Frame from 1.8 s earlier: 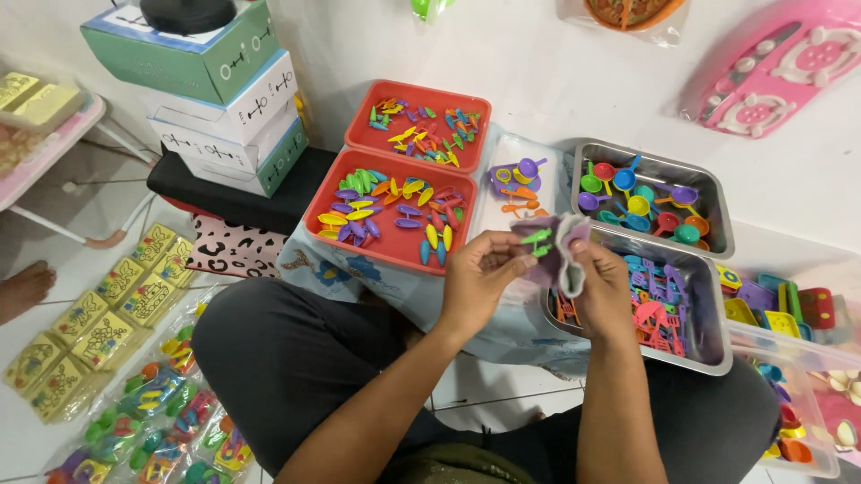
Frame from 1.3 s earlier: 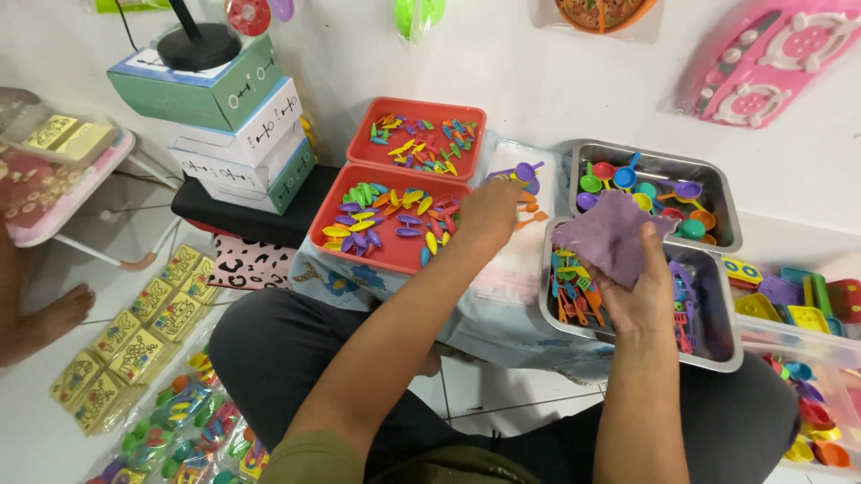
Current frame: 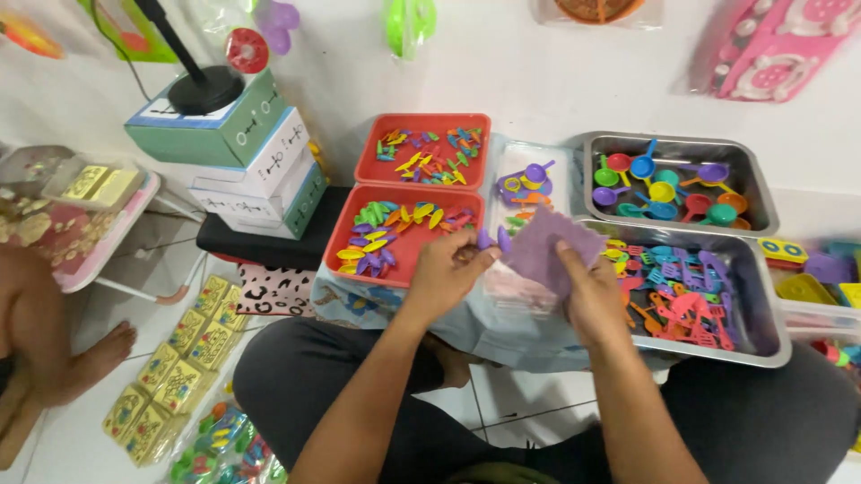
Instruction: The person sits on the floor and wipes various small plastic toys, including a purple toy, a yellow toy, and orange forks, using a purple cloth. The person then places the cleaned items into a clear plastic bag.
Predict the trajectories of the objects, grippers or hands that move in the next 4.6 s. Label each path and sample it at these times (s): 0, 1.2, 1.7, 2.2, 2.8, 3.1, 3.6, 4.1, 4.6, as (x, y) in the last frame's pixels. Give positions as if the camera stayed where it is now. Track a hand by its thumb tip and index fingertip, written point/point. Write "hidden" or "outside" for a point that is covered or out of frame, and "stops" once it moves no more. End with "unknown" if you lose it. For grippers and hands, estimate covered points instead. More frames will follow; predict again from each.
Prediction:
purple cloth: (552, 250) (526, 279) (526, 279) (542, 250) (516, 282) (534, 281) (522, 282) (615, 248) (627, 233)
small purple toy vegetable pair: (494, 239) hidden hidden (485, 242) (509, 237) (518, 274) (518, 249) (518, 227) (525, 221)
left hand: (494, 257)/(489, 250) (522, 288)/(512, 275) (518, 283)/(514, 257) (491, 252)/(489, 240) (511, 270)/(496, 227) (513, 268)/(511, 232) (513, 280)/(513, 249) (512, 230)/(518, 208) (521, 246)/(532, 229)
right hand: (562, 239)/(555, 244) (529, 264)/(526, 275) (522, 275)/(531, 264) (576, 241)/(555, 236) (534, 262)/(525, 261) (559, 256)/(539, 284) (522, 264)/(518, 281) (698, 222)/(647, 222) (639, 223)/(635, 228)

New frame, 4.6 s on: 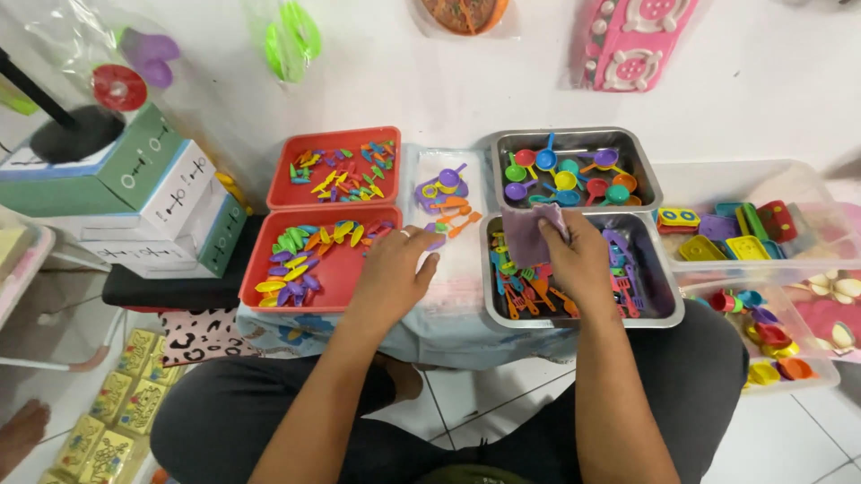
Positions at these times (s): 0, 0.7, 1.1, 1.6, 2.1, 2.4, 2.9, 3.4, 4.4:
purple cloth: (530, 233) (478, 151) stops
small purple toy vegetable pair: (433, 237) (409, 238) stops
clear plastic bag: hidden hidden hidden hidden (446, 278) (441, 272) (439, 275) (413, 303) (419, 305)
left hand: (435, 262)/(444, 243) (428, 289)/(433, 290) (427, 279)/(434, 280) (422, 277)/(427, 272) (412, 274)/(420, 253) (422, 256)/(428, 244) (399, 253)/(403, 246) (369, 275)/(373, 260) (422, 284)/(428, 267)
right hand: (538, 222)/(537, 227) (467, 181)/(474, 168) (453, 222)/(456, 219) (431, 242)/(432, 237) (438, 263)/(438, 258) (438, 244)/(426, 244) (442, 229)/(433, 221) (429, 243)/(400, 231) (420, 268)/(428, 254)

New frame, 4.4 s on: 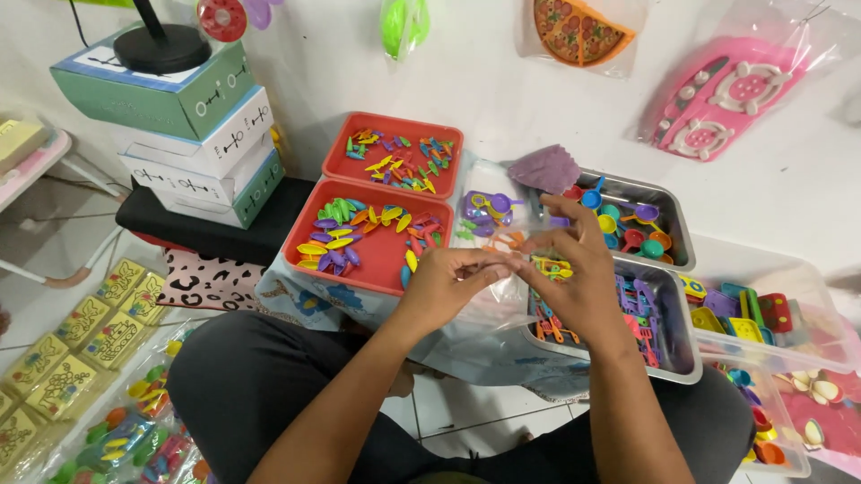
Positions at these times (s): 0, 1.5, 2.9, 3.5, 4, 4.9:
purple toy stove: (486, 207) (549, 152) (547, 235) (520, 245) (531, 243) (522, 241)
clear plastic bag: (491, 296) (459, 291) (482, 307) (487, 316) (487, 312) (488, 307)
left hand: (501, 276)/(511, 262) (467, 261)/(467, 268) (498, 284)/(507, 268) (502, 289)/(509, 280) (500, 287)/(506, 274) (500, 286)/(506, 273)
right hand: (508, 259)/(521, 248) (593, 126)/(564, 114) (557, 250)/(575, 216) (530, 251)/(540, 221) (546, 244)/(552, 216) (534, 243)/(543, 214)

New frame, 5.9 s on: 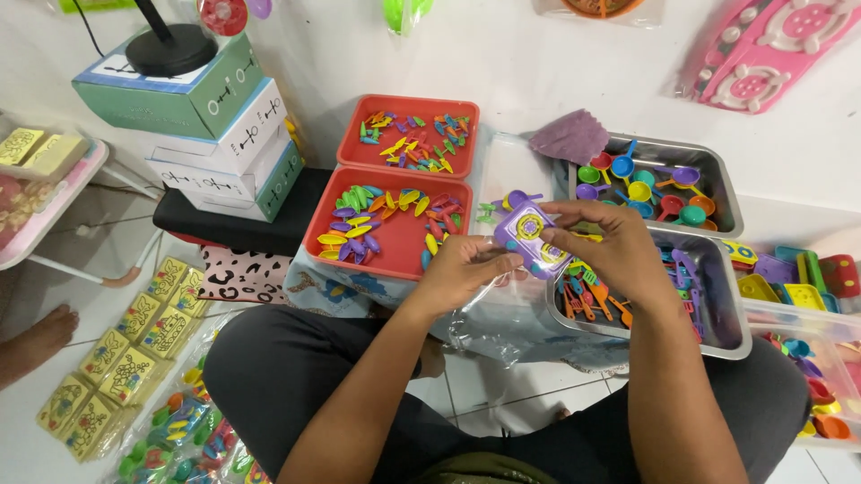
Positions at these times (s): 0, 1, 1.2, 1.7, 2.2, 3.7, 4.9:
purple toy stove: (534, 239) (523, 253) (523, 256) (515, 261) (510, 262) (498, 271) (470, 326)
clear plastic bag: (495, 307) (509, 284) (509, 283) (503, 285) (501, 277) (505, 232) (490, 270)
left hand: (518, 262)/(522, 254) (517, 255)/(509, 261) (517, 257)/(520, 251) (509, 248)/(516, 234) (508, 240)/(517, 228) (505, 236)/(512, 222) (486, 231)/(493, 219)
right hand: (544, 241)/(540, 209) (515, 278)/(508, 231) (504, 282)/(496, 237) (524, 264)/(520, 227) (534, 254)/(532, 243) (526, 259)/(528, 194) (522, 240)/(517, 226)

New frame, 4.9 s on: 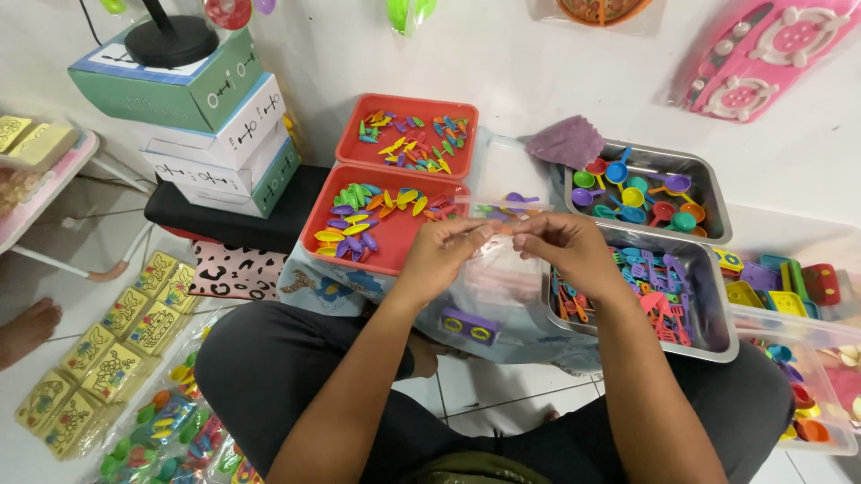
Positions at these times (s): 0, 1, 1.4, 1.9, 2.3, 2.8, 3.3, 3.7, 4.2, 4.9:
purple toy stove: (468, 327) (457, 331) (455, 333) (468, 325) (471, 326) (462, 319) (474, 325) (482, 325) stops
orange toy utensil set: (518, 221) (518, 204) (518, 198) (510, 231) (522, 235) (533, 247) (578, 222) (591, 210) (554, 238) (534, 250)
clear plastic bag: (490, 272) (470, 270) (466, 272) (482, 267) (487, 268) (485, 270) (491, 283) (496, 282) (498, 287) (498, 290)
left hand: (486, 233)/(493, 222) (473, 228)/(478, 220) (468, 225)/(470, 218) (478, 231)/(483, 230) (489, 247)/(486, 232) (500, 252)/(498, 237) (508, 257)/(512, 244) (514, 265)/(516, 248) stops
right hand: (522, 243)/(516, 230) (505, 219)/(523, 219) (574, 186)/(570, 192) (534, 227)/(533, 227) (543, 232)/(539, 233) (536, 241)/(533, 231) (584, 225)/(596, 206) (568, 221)/(583, 206) (540, 240)/(550, 224) (527, 256)/(527, 238)

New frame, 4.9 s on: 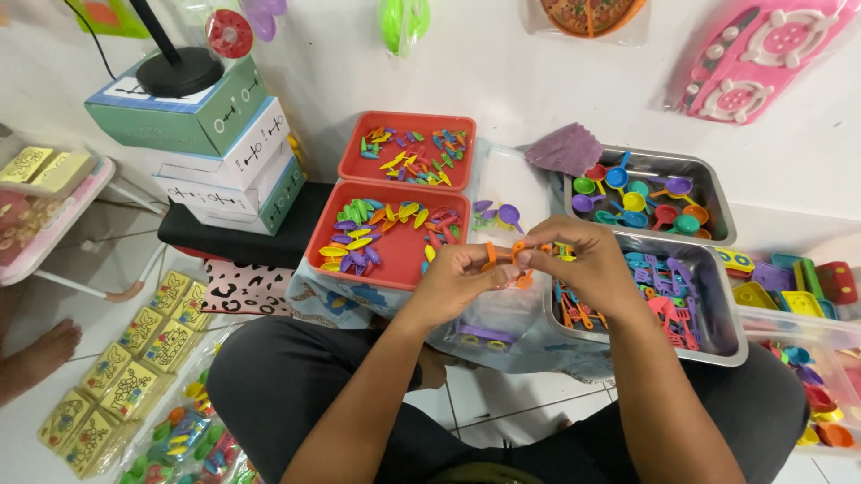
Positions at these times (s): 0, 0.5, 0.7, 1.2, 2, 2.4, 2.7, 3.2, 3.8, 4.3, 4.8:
purple toy stove: (484, 337) (506, 324) (509, 326) (520, 322) (526, 324) (525, 327) (528, 303) (528, 306) (521, 302) stops
orange toy utensil set: (513, 261) (528, 241) (544, 246) (532, 268) (539, 257) (536, 263) (543, 254) (535, 262) (528, 267) (530, 268) (518, 266)
clear plastic bag: (495, 296) (517, 262) (522, 266) (535, 256) (548, 242) (544, 244) (550, 239) (551, 241) (545, 258) (552, 248) (538, 266)
left hand: (511, 276)/(517, 257) (531, 282)/(534, 278) (536, 308)/(544, 287) (531, 305)/(540, 291) (528, 326)/(545, 294) (524, 321)/(530, 303) (522, 325)/(529, 303) (523, 331)/(527, 310) (511, 324)/(523, 292) (518, 317)/(531, 283) (514, 317)/(526, 283)
right hand: (522, 261)/(521, 243) (541, 264)/(538, 225) (546, 249)/(547, 237) (542, 252)/(541, 240) (553, 235)/(549, 224) (539, 264)/(534, 247) (548, 254)/(546, 242) (537, 261)/(541, 241) (555, 262)/(554, 244) (572, 236)/(571, 223) (535, 266)/(531, 256)

